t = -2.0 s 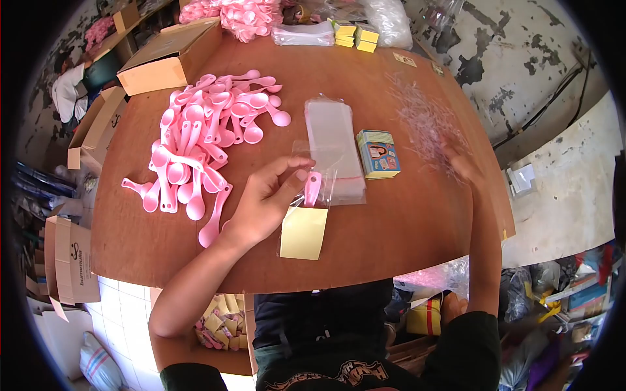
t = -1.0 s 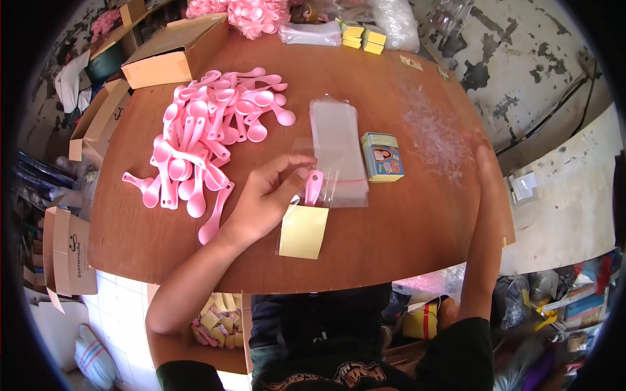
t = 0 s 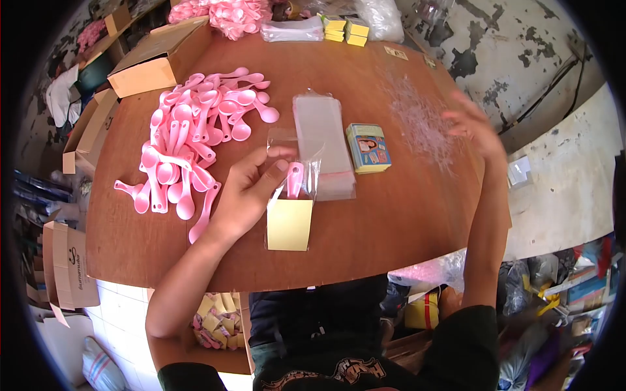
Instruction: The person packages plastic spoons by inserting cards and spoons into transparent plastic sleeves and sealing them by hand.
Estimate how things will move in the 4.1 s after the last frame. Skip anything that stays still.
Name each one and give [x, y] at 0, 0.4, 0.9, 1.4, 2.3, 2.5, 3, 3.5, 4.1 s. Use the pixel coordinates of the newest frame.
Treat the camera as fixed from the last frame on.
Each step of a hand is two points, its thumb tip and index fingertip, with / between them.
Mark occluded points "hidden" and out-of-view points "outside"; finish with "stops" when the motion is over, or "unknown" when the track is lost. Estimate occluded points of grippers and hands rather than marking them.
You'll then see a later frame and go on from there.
clear packet with yellow card and pink spoon: [291, 201] [290, 200] [293, 197] [304, 203] [315, 198] stops
left hand: [287, 161]/[296, 151] [285, 160]/[294, 152] [283, 157]/[292, 155] [291, 167]/[299, 151] [316, 192]/[319, 179] [307, 183]/[311, 172] [292, 169]/[301, 158] [287, 173]/[300, 172] [301, 191]/[297, 156]
right hand: [466, 113]/[457, 102] [460, 134]/[458, 128] [453, 104]/[451, 117] [348, 168]/[340, 151] [334, 165]/[330, 164] [335, 170]/[331, 166] [340, 169]/[333, 165] [343, 175]/[334, 172] [328, 191]/[333, 169]

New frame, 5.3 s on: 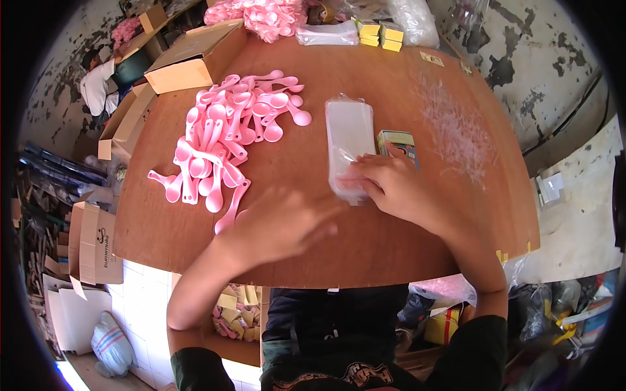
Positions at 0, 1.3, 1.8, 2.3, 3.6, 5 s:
clear plastic sleeve: [350, 156] [300, 180] [316, 234] [311, 235] [296, 240] [332, 238]
yellow-backed printed card: [400, 149] [396, 153] [368, 164] [361, 168] [356, 189] [317, 250]
left hand: [332, 230]/[340, 213] [307, 150]/[314, 150] [343, 199]/[346, 202] [344, 206]/[348, 207] [342, 206]/[343, 211] [375, 190]/[370, 192]
right hand: [364, 178]/[358, 167] [407, 164]/[407, 157] [399, 149]/[397, 145] [391, 149]/[387, 150] [378, 168]/[377, 170] [357, 234]/[347, 225]

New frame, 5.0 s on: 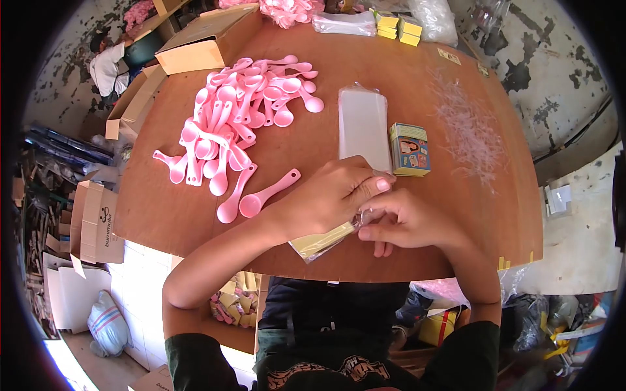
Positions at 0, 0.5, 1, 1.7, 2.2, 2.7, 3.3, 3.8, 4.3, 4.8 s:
clear plastic sleeve: [337, 230] [338, 264] [331, 256] [324, 245] [330, 218] [334, 229] [334, 233] [330, 233] [324, 249] [329, 245]
yellow-backed printed card: [321, 241] [306, 278] [300, 273] [302, 264] [317, 240] [319, 245] [318, 248] [315, 249] [306, 260] [305, 259]
pink plastic spoon: [269, 193] [269, 193] [279, 190] [300, 141] [386, 152] [357, 190] [356, 196] [347, 213] [353, 220] [356, 225]
left hand: [386, 183]/[380, 185] [335, 286]/[362, 265] [334, 279]/[361, 255] [335, 266]/[362, 236] [349, 228]/[357, 193] [356, 214]/[361, 199] [351, 187]/[357, 200] [353, 191]/[360, 188] [349, 213]/[343, 207] [340, 219]/[350, 208]
right hand: [364, 227]/[354, 217] [343, 143]/[337, 135] [307, 178]/[306, 175] [319, 151]/[320, 144] [429, 122]/[407, 130] [375, 160]/[368, 168] [362, 176]/[375, 156] [360, 187]/[364, 179] [362, 199]/[359, 191] [375, 195]/[377, 193]

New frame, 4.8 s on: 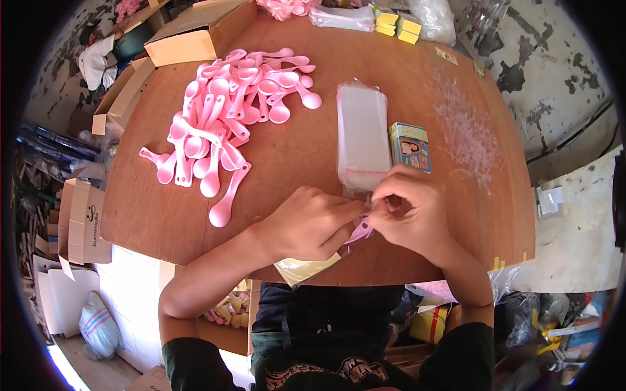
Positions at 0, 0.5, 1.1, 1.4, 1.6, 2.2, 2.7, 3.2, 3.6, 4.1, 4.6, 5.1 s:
clear plastic sleeve: [333, 252] [345, 214] [348, 210] [347, 213] [347, 212] [351, 216] [352, 218] [351, 218] [356, 216] [427, 123] [359, 197] [358, 200]
yellow-backed printed card: [307, 267] [336, 246] [339, 241] [338, 244] [337, 241] [341, 244] [341, 246] [340, 247] [347, 246] [347, 236] [348, 226] [353, 220]
pink plastic spoon: [360, 231] [357, 202] [359, 198] [360, 201] [358, 199] [362, 204] [364, 206] [366, 208] [370, 205] [404, 123] [362, 195] [363, 187]
left hand: [343, 224]/[354, 212] [335, 174]/[360, 162] [339, 173]/[355, 159] [343, 176]/[359, 167] [341, 175]/[357, 165] [345, 179]/[363, 168] [349, 181]/[366, 171] [350, 179]/[370, 170] [352, 182]/[369, 169] [337, 180]/[302, 94] [362, 218]/[358, 149] [348, 175]/[354, 169]
right hand: [381, 199]/[384, 198] [474, 129]/[473, 125] [486, 132]/[490, 118] [493, 145]/[486, 139] [504, 146]/[496, 136] [501, 173]/[502, 167] [516, 171]/[513, 159] [515, 160]/[511, 151] [468, 165]/[459, 153] [427, 110]/[429, 106] [395, 157]/[382, 155] [386, 176]/[379, 171]

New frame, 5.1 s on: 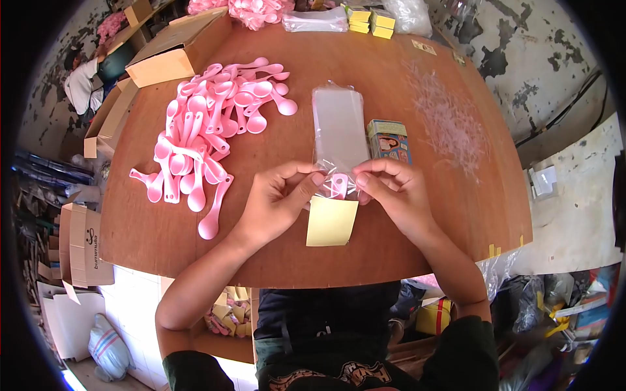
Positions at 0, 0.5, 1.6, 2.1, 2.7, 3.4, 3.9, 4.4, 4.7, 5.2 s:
clear plastic sleeve: [335, 201] [332, 207] [332, 209] [326, 236] hidden hidden hidden hidden hidden hidden
yellow-backed printed card: [332, 222] [330, 221] [331, 224] [327, 252] hidden hidden hidden hidden hidden hidden
pink plastic spoon: [338, 189] [337, 188] [339, 187] [329, 212] hidden hidden hidden hidden hidden hidden
clear plastic sleeve: hidden hidden hidden hidden [338, 143] [340, 144] [336, 144] [284, 178] [272, 143] [288, 158]
yellow-backed printed card: [390, 144] [390, 144] [390, 144] [390, 144] [390, 144] [390, 144] [390, 144] [390, 144] [390, 144] [369, 147]
left hand: [321, 178]/[328, 171] [313, 180]/[320, 166] [321, 193]/[319, 182] [324, 250]/[321, 212] [271, 347]/[276, 312] [332, 213]/[340, 185] [319, 199]/[331, 166] [301, 178]/[296, 175] [270, 138]/[275, 123] [289, 141]/[297, 134]
right hand: [361, 175]/[354, 171] [362, 179]/[351, 175] [348, 194]/[349, 180] [349, 219]/[347, 195] [353, 169]/[355, 166] [366, 146]/[366, 150] [366, 152]/[369, 150] [389, 165]/[391, 152] [399, 167]/[399, 154] [403, 152]/[400, 150]

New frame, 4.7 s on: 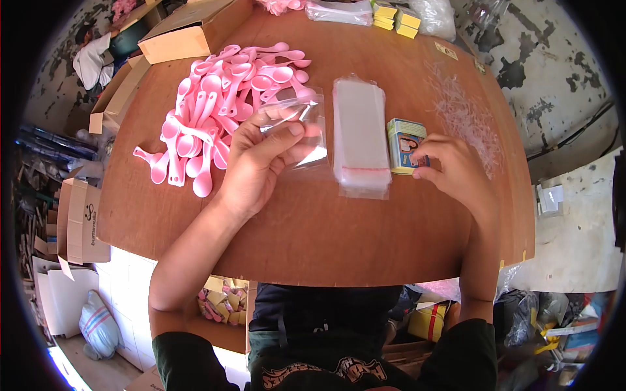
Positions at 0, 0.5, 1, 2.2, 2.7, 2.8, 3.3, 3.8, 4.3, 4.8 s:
clear plastic sleeve: [293, 132] [308, 149] [330, 185] [341, 201] [343, 204] [341, 206] [342, 213] [320, 218] [316, 224] [325, 246]
yellow-backed printed card: [408, 148] [408, 147] [385, 140] [336, 205] [338, 210] [337, 212] [326, 232] [297, 241] [293, 246] [292, 264]
pink plastic spoon: [276, 74] [276, 74] [276, 74] [276, 74] [276, 74] [276, 74] [276, 74] [276, 74] [283, 74] [294, 147]
left hand: [293, 126]/[299, 110] [311, 131]/[319, 124] [344, 176]/[348, 176] [364, 185]/[358, 183] [387, 184]/[394, 158] [384, 186]/[395, 159] [371, 215]/[375, 184] [340, 232]/[347, 202] [336, 241]/[348, 209] [332, 274]/[351, 245]
right hand: [419, 170]/[421, 157] [425, 156]/[423, 153] [424, 131]/[419, 127] [376, 177]/[371, 169] [391, 188]/[370, 171] [392, 194]/[370, 175] [370, 202]/[360, 197] [308, 84]/[308, 71] [291, 84]/[301, 73] [303, 164]/[321, 148]

